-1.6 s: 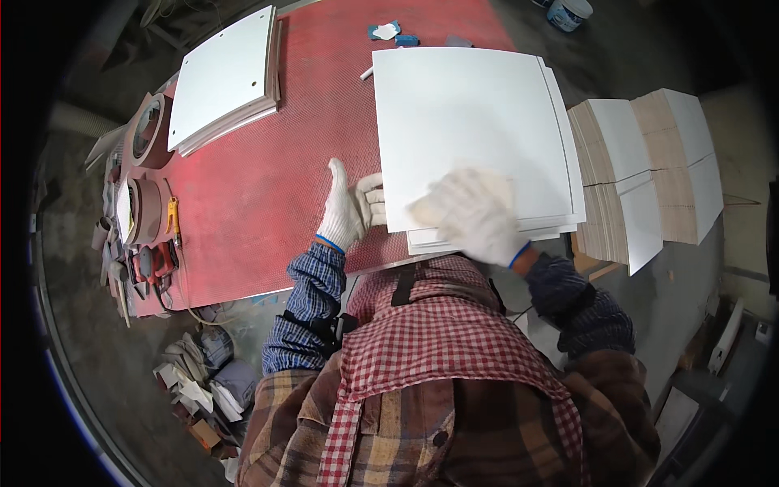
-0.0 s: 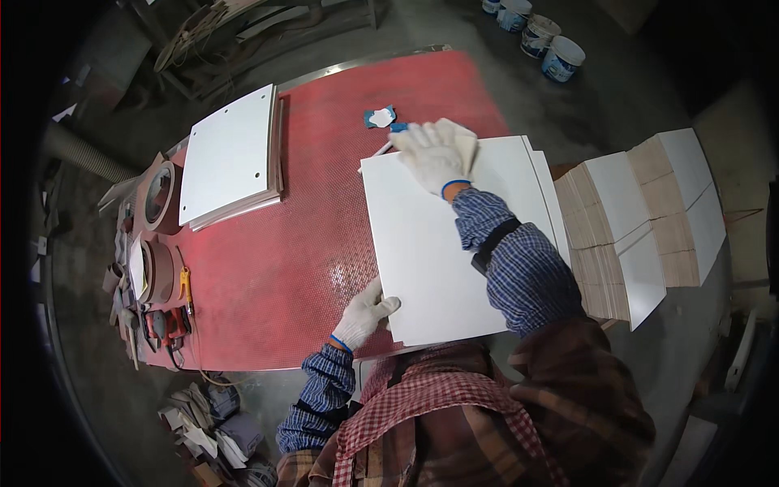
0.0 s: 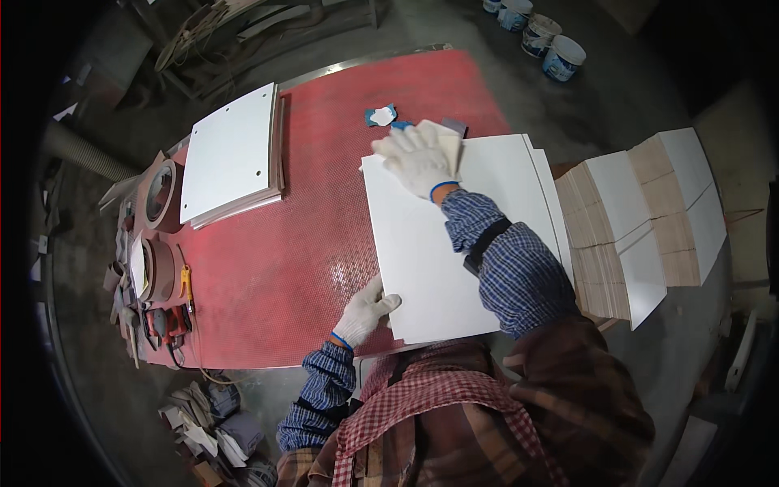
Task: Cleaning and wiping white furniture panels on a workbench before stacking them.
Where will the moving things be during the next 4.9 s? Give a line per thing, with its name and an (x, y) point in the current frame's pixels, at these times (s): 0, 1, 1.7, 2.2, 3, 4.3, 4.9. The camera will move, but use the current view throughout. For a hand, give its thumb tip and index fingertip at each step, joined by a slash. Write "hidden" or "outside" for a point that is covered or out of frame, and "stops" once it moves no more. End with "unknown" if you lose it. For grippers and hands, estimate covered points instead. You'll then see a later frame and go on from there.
beige wiping cloth: (435, 142) (456, 266) (531, 213) (451, 322) (567, 279) (538, 159) (554, 213)
white grooved panel: (448, 241) (468, 228) (438, 243) (458, 252) (288, 289) (297, 285) (297, 285)
left hand: (398, 296)/(395, 280) (385, 282)/(387, 279) (358, 285)/(372, 288) (367, 283)/(381, 290) (237, 351)/(247, 342) (403, 255)/(387, 237) (394, 253)/(377, 236)
right hand: (391, 164)/(384, 145) (399, 286)/(394, 260) (488, 211)/(501, 188) (415, 330)/(416, 307) (582, 290)/(584, 277) (506, 158)/(519, 138) (522, 217)/(536, 193)

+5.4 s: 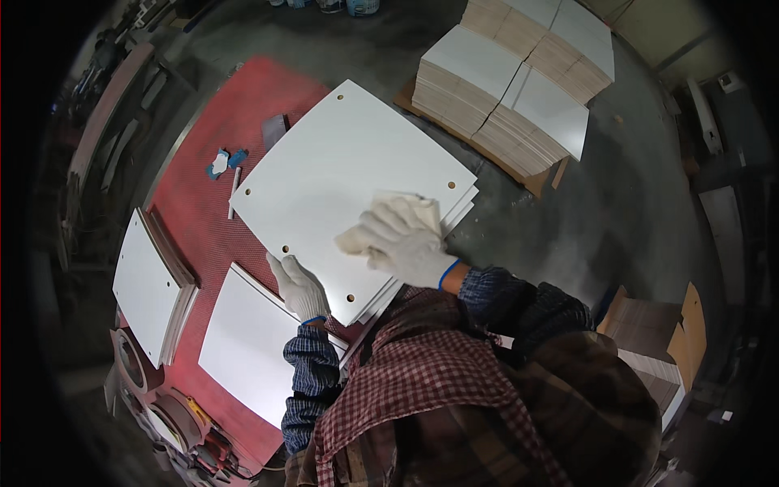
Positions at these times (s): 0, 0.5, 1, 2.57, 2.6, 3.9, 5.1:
beige wiping cloth: (399, 217) (405, 192) (347, 95) (356, 250) (347, 260) (318, 284) (313, 299)
left hand: (291, 264)/(274, 251) (280, 268)/(265, 258) (287, 270)/(268, 263) (315, 338)/(309, 324) (323, 334)/(315, 319) (343, 289)/(319, 297) (345, 282)/(330, 293)
right hand: (372, 255)/(366, 225) (384, 241)/(375, 205) (315, 114)/(320, 89) (357, 271)/(334, 245) (352, 282)/(329, 256) (332, 285)/(320, 276) (324, 303)/(318, 294)

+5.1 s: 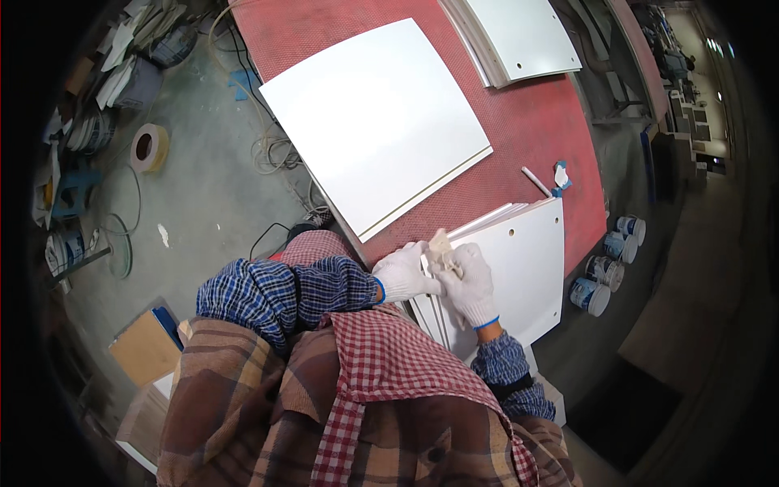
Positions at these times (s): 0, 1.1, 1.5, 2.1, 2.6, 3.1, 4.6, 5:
beige wiping cloth: (442, 251) (505, 270) (514, 265) (482, 252) (462, 245) (441, 246) (529, 295) (529, 295)
left hand: (443, 290)/(421, 246) (436, 266)/(423, 246) (418, 245)/(414, 244) (440, 282)/(408, 233) (442, 287)/(421, 241) (439, 285)/(418, 239) (432, 287)/(408, 240) (436, 287)/(416, 240)
right hand: (435, 264)/(443, 257) (507, 258)/(512, 262) (506, 260)/(508, 263) (461, 261)/(468, 253) (453, 238)/(458, 235) (433, 247)/(441, 242) (542, 237)/(560, 224) (553, 249)/(575, 203)

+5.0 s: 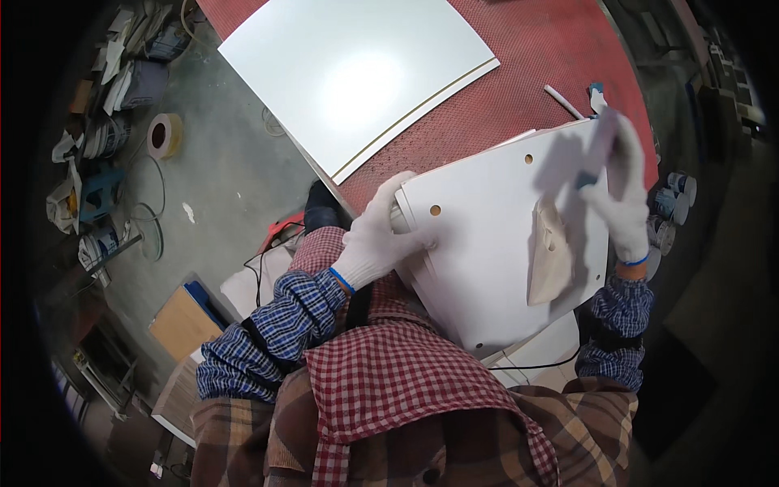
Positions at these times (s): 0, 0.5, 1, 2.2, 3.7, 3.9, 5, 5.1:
grey-purple sanding block: (598, 146) (492, 173) (430, 112) (426, 117) (646, 186) (609, 199) hidden hidden
small blue bottle: (598, 127) (598, 127) (598, 127) (598, 127) (598, 127) (598, 127) (461, 149) (444, 148)
left hand: (430, 238)/(404, 180) (439, 239)/(420, 180) (441, 233)/(414, 173) (441, 235)/(415, 171) (400, 181)/(403, 179) (379, 180)/(395, 182) (441, 210)/(395, 163) (444, 217)/(405, 175)
right hand: (588, 186)/(613, 120) (468, 194)/(486, 153) (421, 129)/(425, 93) (423, 135)/(424, 102) (638, 186)/(657, 184) (606, 197)/(618, 191) (481, 157)/(468, 127) (454, 153)/(445, 130)

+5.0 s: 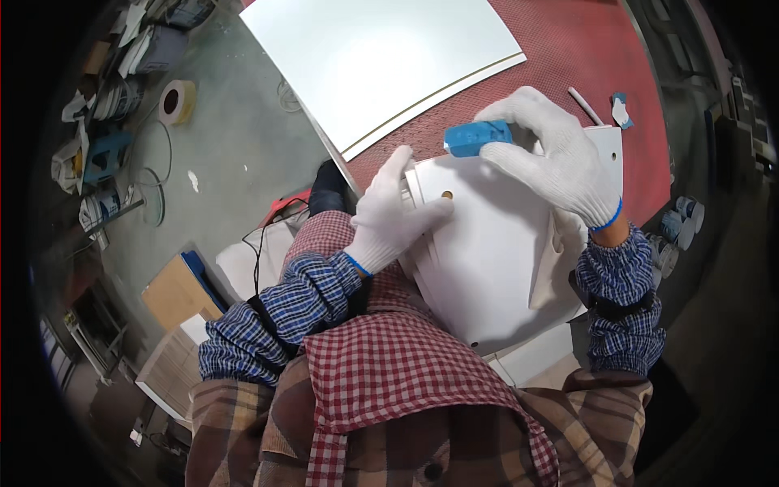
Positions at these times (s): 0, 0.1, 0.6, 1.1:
small blue bottle: (476, 138) (462, 134) (440, 144) (443, 145)
left hand: (447, 201)/(405, 147) (450, 208)/(414, 161) stops
right hand: (496, 148)/(485, 116) (468, 141)/(461, 117) (434, 155)/(422, 133) (440, 153)/(426, 139)

